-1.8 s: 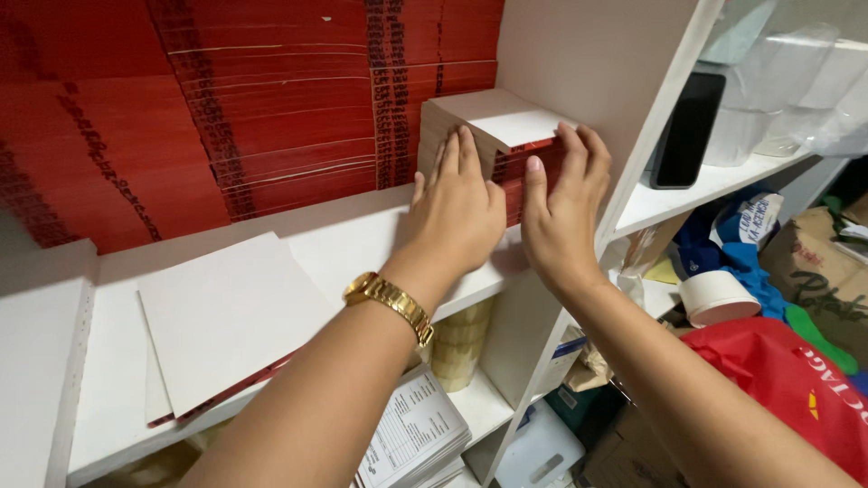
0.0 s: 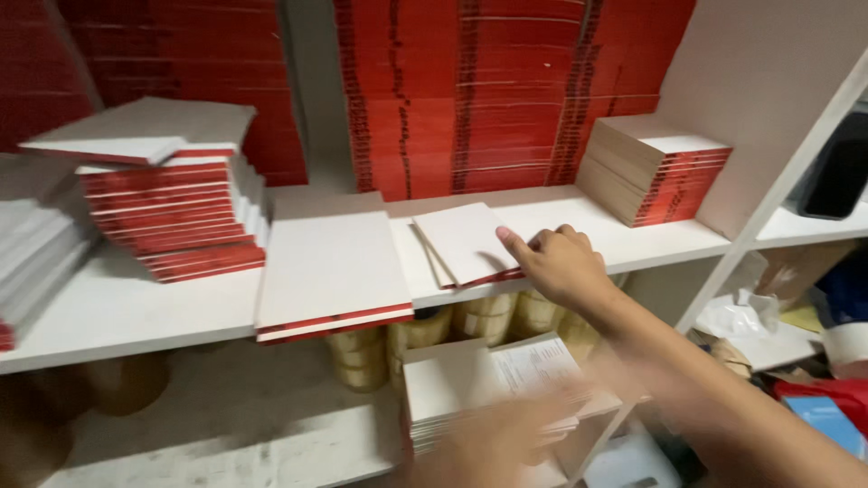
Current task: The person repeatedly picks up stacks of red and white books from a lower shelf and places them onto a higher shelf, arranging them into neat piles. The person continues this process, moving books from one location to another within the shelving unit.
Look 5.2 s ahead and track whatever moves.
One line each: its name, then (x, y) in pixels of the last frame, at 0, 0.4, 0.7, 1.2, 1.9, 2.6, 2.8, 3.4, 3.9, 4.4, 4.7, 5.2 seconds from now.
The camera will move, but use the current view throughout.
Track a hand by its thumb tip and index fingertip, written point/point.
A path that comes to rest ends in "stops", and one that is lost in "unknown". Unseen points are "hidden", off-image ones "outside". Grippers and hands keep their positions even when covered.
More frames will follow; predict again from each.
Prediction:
white pad with red spine: (469, 244) (481, 231) (521, 188) (691, 125) (693, 129) (687, 127) (698, 134) (698, 134) (698, 134) hidden hidden hidden
white pad with red spine: (439, 267) (439, 267) (439, 267) (439, 267) (439, 267) (439, 267) (439, 267) (439, 267) (500, 224) (692, 109) (712, 137) (697, 125)
right hand: (504, 230)/(535, 266) (492, 250)/(540, 231) (548, 197)/(570, 170) (720, 139)/(741, 138) (743, 188)/(762, 143) (716, 197)/(722, 137) (704, 205)/(726, 142) (494, 262)/(521, 237) (521, 214)/(533, 193) (720, 117)/(741, 87) (766, 146)/(788, 145) (708, 191)/(725, 130)

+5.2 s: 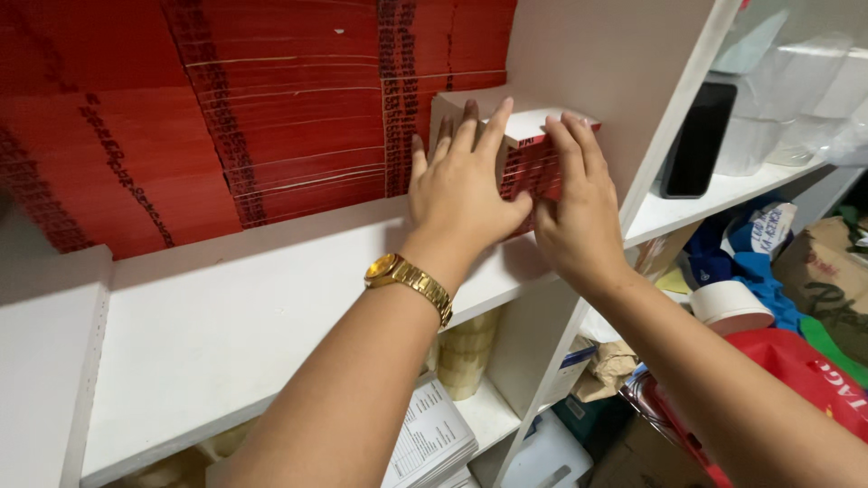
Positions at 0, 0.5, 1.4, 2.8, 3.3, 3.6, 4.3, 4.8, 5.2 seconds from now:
white pad with red spine: hidden hidden outside outside (342, 434) (227, 372) (202, 268) (373, 122) (508, 108)
white pad with red spine: hidden hidden hidden hidden hidden hidden (220, 328) (194, 294) (194, 294)
left hand: (524, 201)/(506, 103) (517, 229)/(468, 136) outside/(200, 473) outside outside/(195, 469) (218, 464)/(221, 401) (245, 379)/(170, 303) (389, 258)/(390, 173) (505, 148)/(518, 122)
right hand: (547, 197)/(550, 119) (541, 213)/(543, 114) (386, 421)/(402, 378) outside (445, 354)/(403, 340) (247, 333)/(296, 331) (236, 234)/(293, 256) (423, 130)/(424, 105) (590, 86)/(593, 91)

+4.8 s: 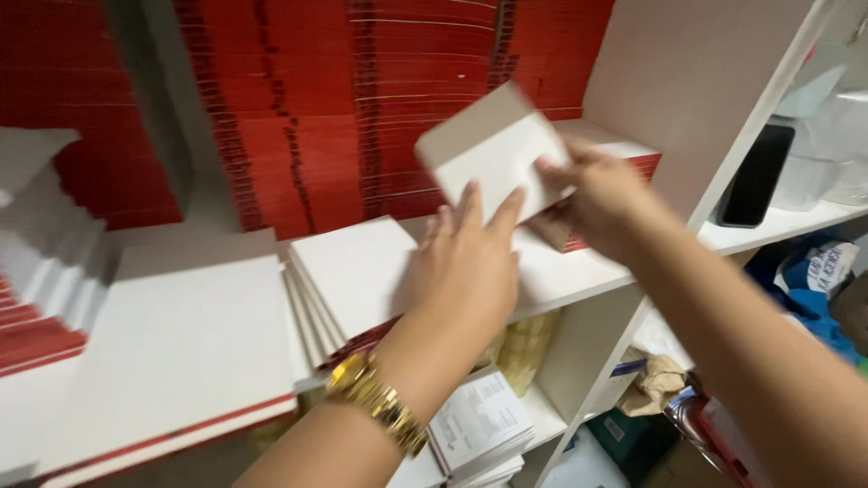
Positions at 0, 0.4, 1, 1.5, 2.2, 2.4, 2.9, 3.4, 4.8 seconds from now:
white pad with red spine: (495, 156) (593, 147) (583, 135) (585, 137) (585, 137) (585, 137) (585, 137) hidden hidden
white pad with red spine: (355, 275) (355, 275) (355, 275) (355, 275) (355, 275) (363, 274) (467, 223) (601, 151) (591, 134)
left hand: (507, 260)/(512, 196) (592, 180)/(603, 159) (562, 170)/(582, 140) (491, 192)/(506, 165) (341, 291)/(337, 297) (336, 293)/(340, 298) (403, 276)/(421, 240) (544, 238)/(562, 174) (591, 236)/(579, 146)
right hand: (533, 164)/(530, 143) (667, 133)/(667, 136) (648, 198)/(635, 147) (648, 211)/(635, 148) (420, 263)/(425, 269) (425, 276)/(431, 281) (508, 206)/(512, 192) (663, 163)/(664, 168) (631, 221)/(630, 145)

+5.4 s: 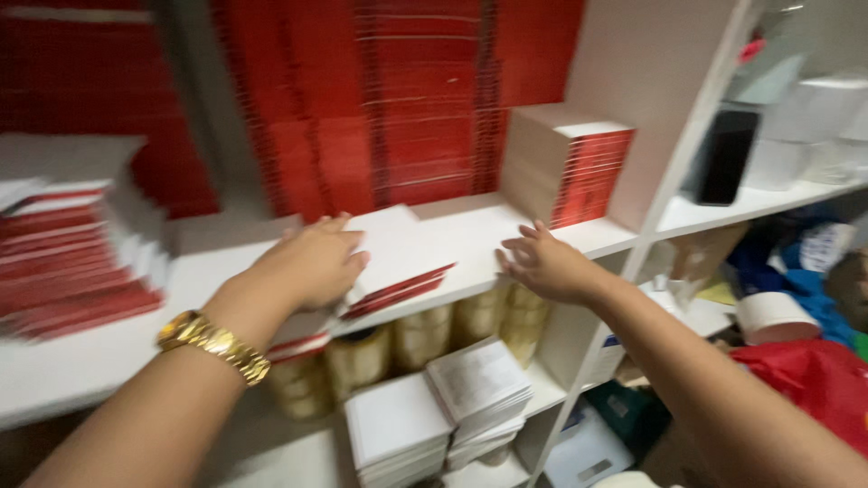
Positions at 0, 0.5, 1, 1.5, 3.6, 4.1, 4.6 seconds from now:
white pad with red spine: (393, 251) (370, 254) (426, 213) (582, 126) (553, 113) stops
left hand: (367, 255)/(366, 235) (364, 284)/(378, 265) (415, 251)/(418, 216) (556, 173)/(566, 131) unknown
right hand: (503, 261)/(501, 244) (425, 254)/(450, 244) (460, 184)/(463, 183) (637, 125)/(638, 137) (457, 217)/(420, 151) (400, 242)/(379, 198) (389, 257)/(422, 230)

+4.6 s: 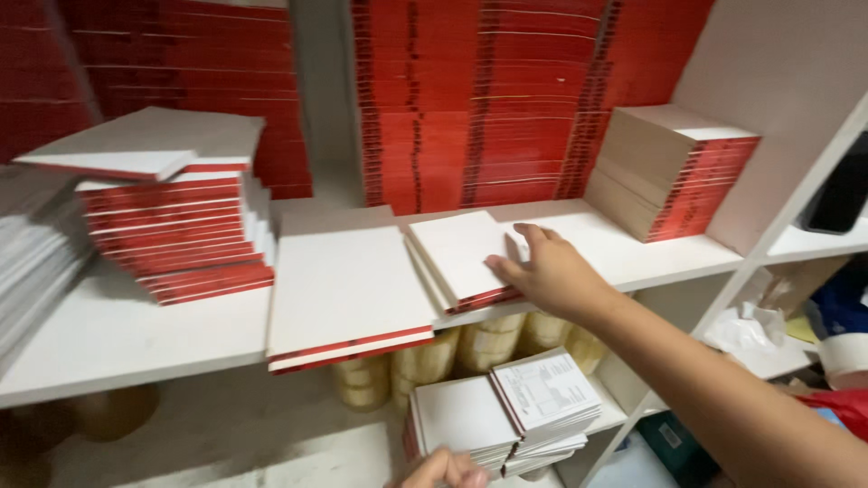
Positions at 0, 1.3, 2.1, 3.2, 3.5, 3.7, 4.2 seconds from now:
white pad with red spine: (468, 255) (713, 123) (700, 115) (691, 120) hidden hidden hidden
white pad with red spine: hidden (493, 259) (493, 259) (493, 259) (484, 271) (499, 264) (553, 199)
right hand: (490, 261)/(518, 236) (763, 127)/(761, 136) (750, 186)/(750, 124) (583, 268)/(581, 240) (529, 266)/(539, 276) (534, 264)/(545, 273) (602, 185)/(598, 180)

